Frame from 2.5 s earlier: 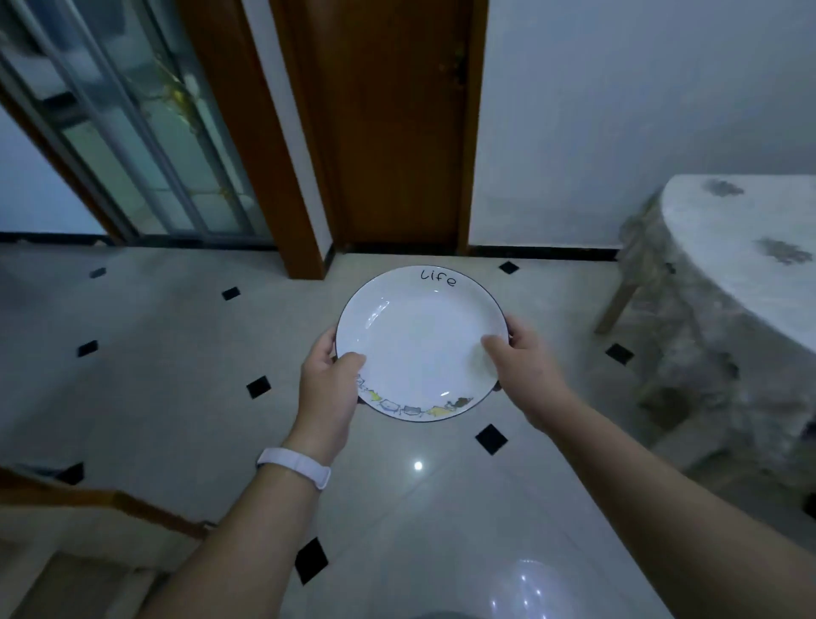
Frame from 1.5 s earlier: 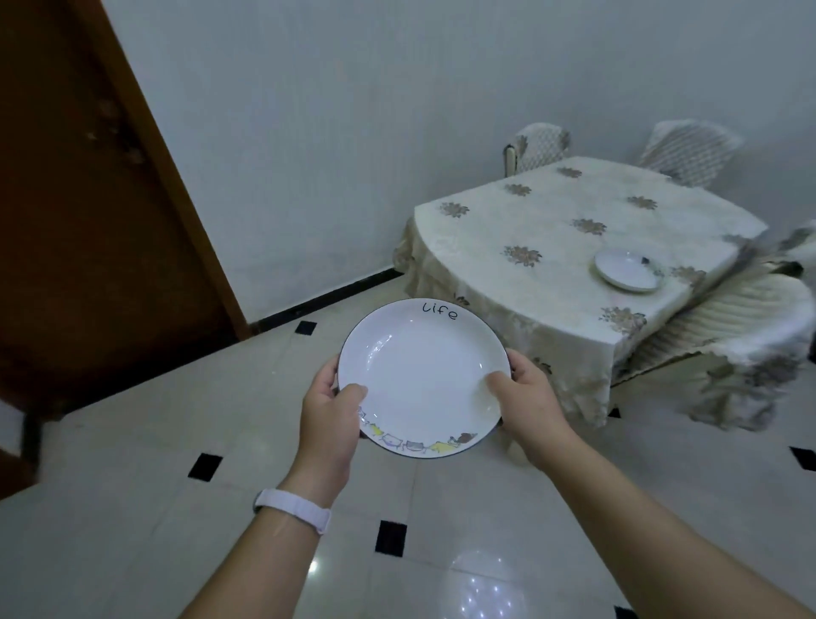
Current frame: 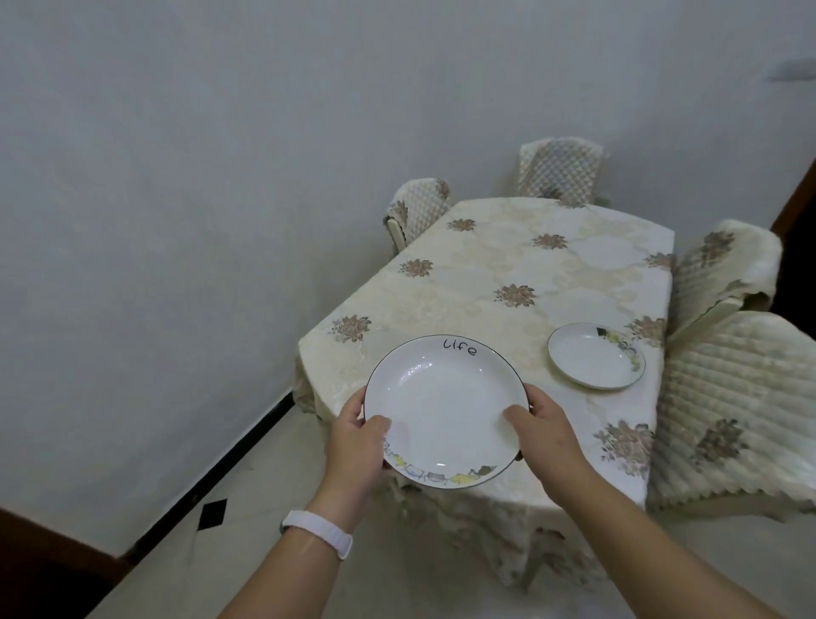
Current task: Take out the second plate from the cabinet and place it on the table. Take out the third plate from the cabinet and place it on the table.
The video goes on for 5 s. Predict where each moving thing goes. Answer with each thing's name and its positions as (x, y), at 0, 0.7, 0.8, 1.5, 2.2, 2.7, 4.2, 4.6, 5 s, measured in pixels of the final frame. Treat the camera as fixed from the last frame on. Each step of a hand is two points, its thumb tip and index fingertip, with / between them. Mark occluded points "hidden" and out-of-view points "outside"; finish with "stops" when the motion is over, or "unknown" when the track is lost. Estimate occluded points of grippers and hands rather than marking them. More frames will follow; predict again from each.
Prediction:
white deep plate with "Life" and cartoon rim: (446, 411) (440, 299) (439, 291) (480, 302) (498, 320) (492, 322) (492, 322) (492, 322) hidden
left hand: (388, 427)/(394, 384) (402, 299)/(413, 276) (403, 289)/(414, 265) (451, 298)/(463, 277) (470, 315)/(484, 301) (461, 316)/(468, 311) (484, 376)/(513, 368) outside outside
right hand: (512, 414)/(493, 395) (482, 314)/(472, 300) (476, 307)/(470, 294) (508, 321)/(509, 306) (522, 338)/(527, 328) (523, 343)/(528, 346) (520, 404)/(560, 411) outside unknown

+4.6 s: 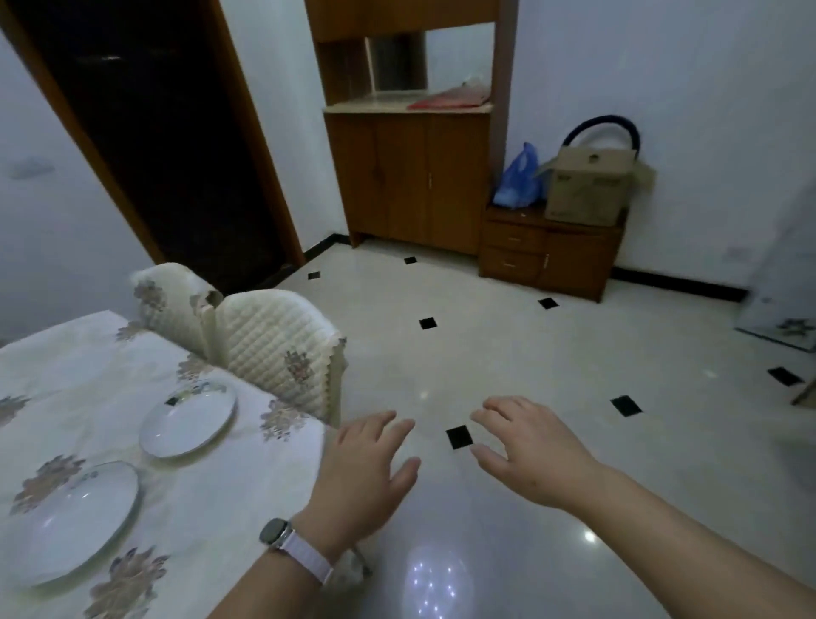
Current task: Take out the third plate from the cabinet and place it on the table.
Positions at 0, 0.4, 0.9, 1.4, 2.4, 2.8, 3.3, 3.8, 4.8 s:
left hand: (413, 463)/(407, 429) (618, 438)/(610, 414) (692, 368)/(688, 356) (668, 270)/(675, 266) outside outside outside outside outside
right hand: (476, 444)/(472, 419) (703, 456)/(690, 436) (774, 389)/(777, 375) (732, 301)/(746, 297) outside outside outside outside outside

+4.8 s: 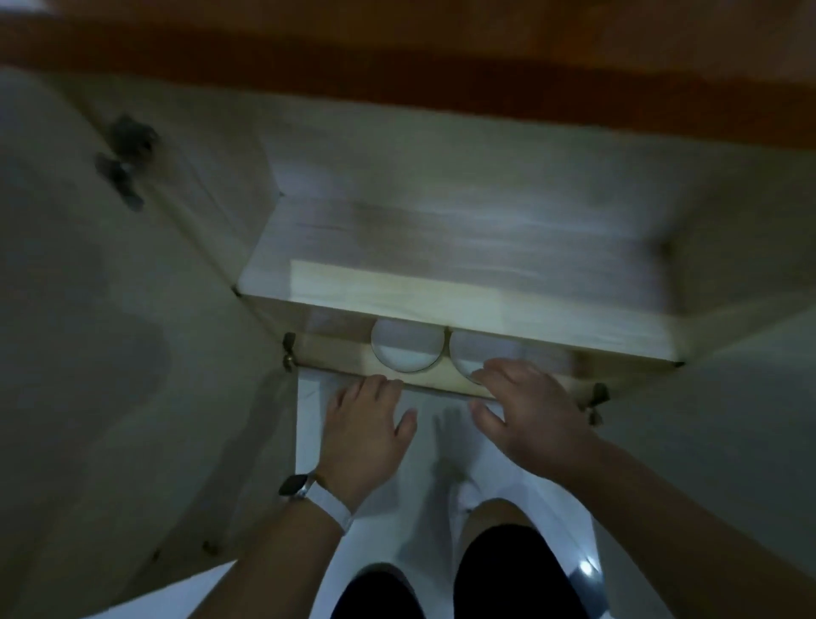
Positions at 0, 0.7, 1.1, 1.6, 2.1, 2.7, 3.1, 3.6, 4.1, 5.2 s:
white plate with colorful cartoon figures: (408, 341) (408, 341) (408, 341) (409, 336) (407, 351) (407, 402) (410, 454) outside hidden hidden
left hand: (408, 415)/(396, 396) (385, 373)/(376, 363) (385, 345)/(378, 344) (380, 341)/(375, 336) (379, 364)/(374, 349) (378, 428)/(367, 394) (361, 496)/(346, 434) outside/(306, 551) unknown
right hand: (473, 404)/(475, 377) (437, 374)/(443, 366) (427, 364)/(431, 373) (427, 357)/(430, 354) (429, 370)/(429, 358) (441, 419)/(437, 401) (464, 481)/(459, 441) outside unknown

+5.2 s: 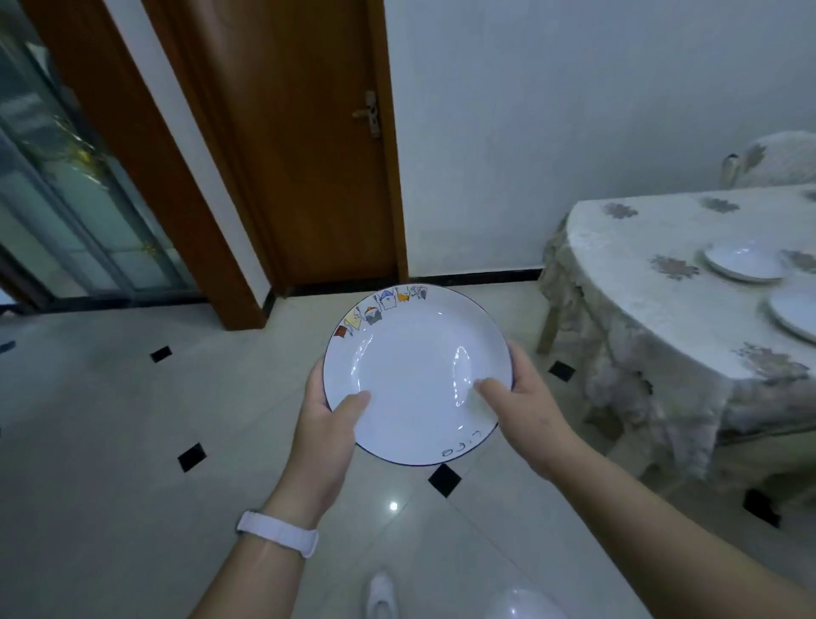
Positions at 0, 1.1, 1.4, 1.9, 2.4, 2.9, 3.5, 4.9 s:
white plate with colorful cartoon figures: (418, 374) (420, 226) (442, 212) (521, 170) (571, 159) (596, 141) (628, 143) (690, 209)
left hand: (369, 396)/(356, 350) (385, 234)/(390, 201) (408, 215)/(417, 189) (489, 173)/(501, 150) (541, 158)/(555, 139) (569, 140)/(584, 126) (605, 137)/(622, 128) (671, 200)/(690, 198)
right hand: (481, 383)/(475, 340) (449, 240)/(458, 217) (472, 228)/(477, 206) (549, 183)/(557, 165) (596, 171)/(607, 160) (613, 150)/(626, 139) (637, 154)/(656, 148) (690, 215)/(713, 221)

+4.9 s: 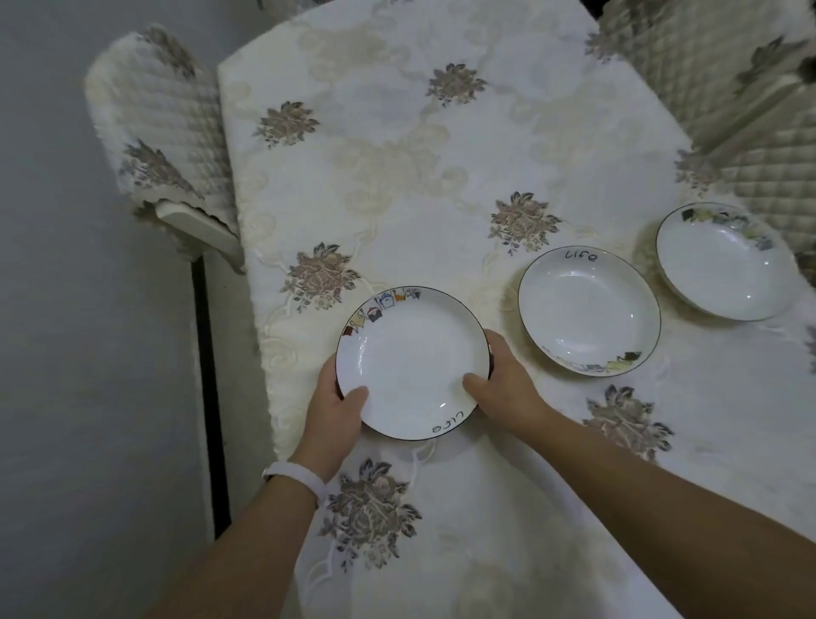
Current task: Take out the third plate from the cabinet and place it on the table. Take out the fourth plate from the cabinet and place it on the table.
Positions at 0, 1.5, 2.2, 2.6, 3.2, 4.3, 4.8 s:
left hand: (361, 393)/(356, 349) (416, 482)/(423, 412) outside outside unknown
right hand: (468, 379)/(471, 333) (568, 526)/(581, 456) outside outside unknown

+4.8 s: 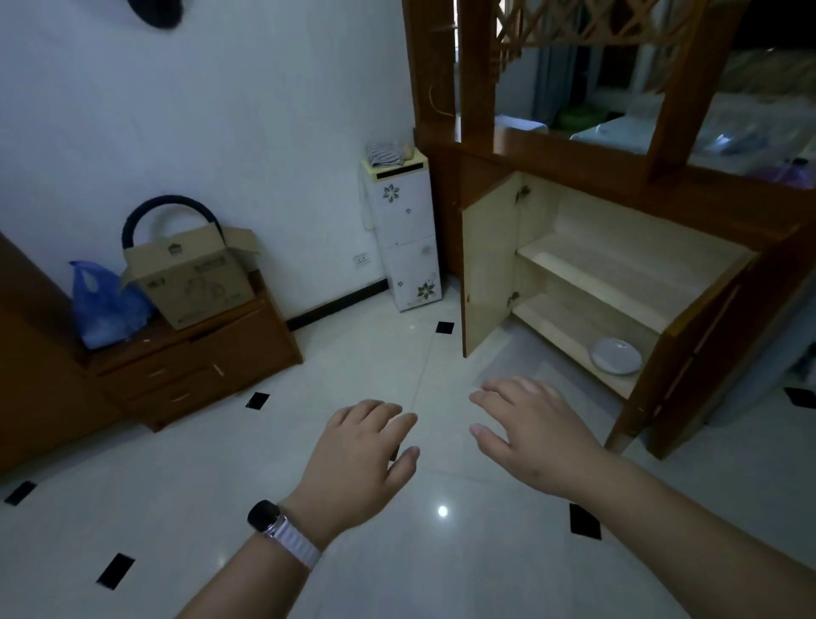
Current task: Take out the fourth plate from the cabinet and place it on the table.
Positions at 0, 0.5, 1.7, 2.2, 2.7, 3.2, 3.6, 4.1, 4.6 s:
left hand: (414, 450)/(409, 423) (485, 344)/(481, 331) (497, 232)/(502, 231) (540, 217)/(542, 218) (577, 228)/(580, 229) (575, 295)/(581, 293) (572, 336)/(579, 332) (591, 344)/(591, 337) (597, 344)/(594, 346)
right hand: (476, 426)/(475, 406) (539, 324)/(535, 313) (552, 224)/(567, 237) (593, 221)/(599, 225) (612, 232)/(621, 244) (596, 302)/(604, 310) (599, 350)/(609, 353) (620, 366)/(626, 373) (629, 365)/(629, 371)

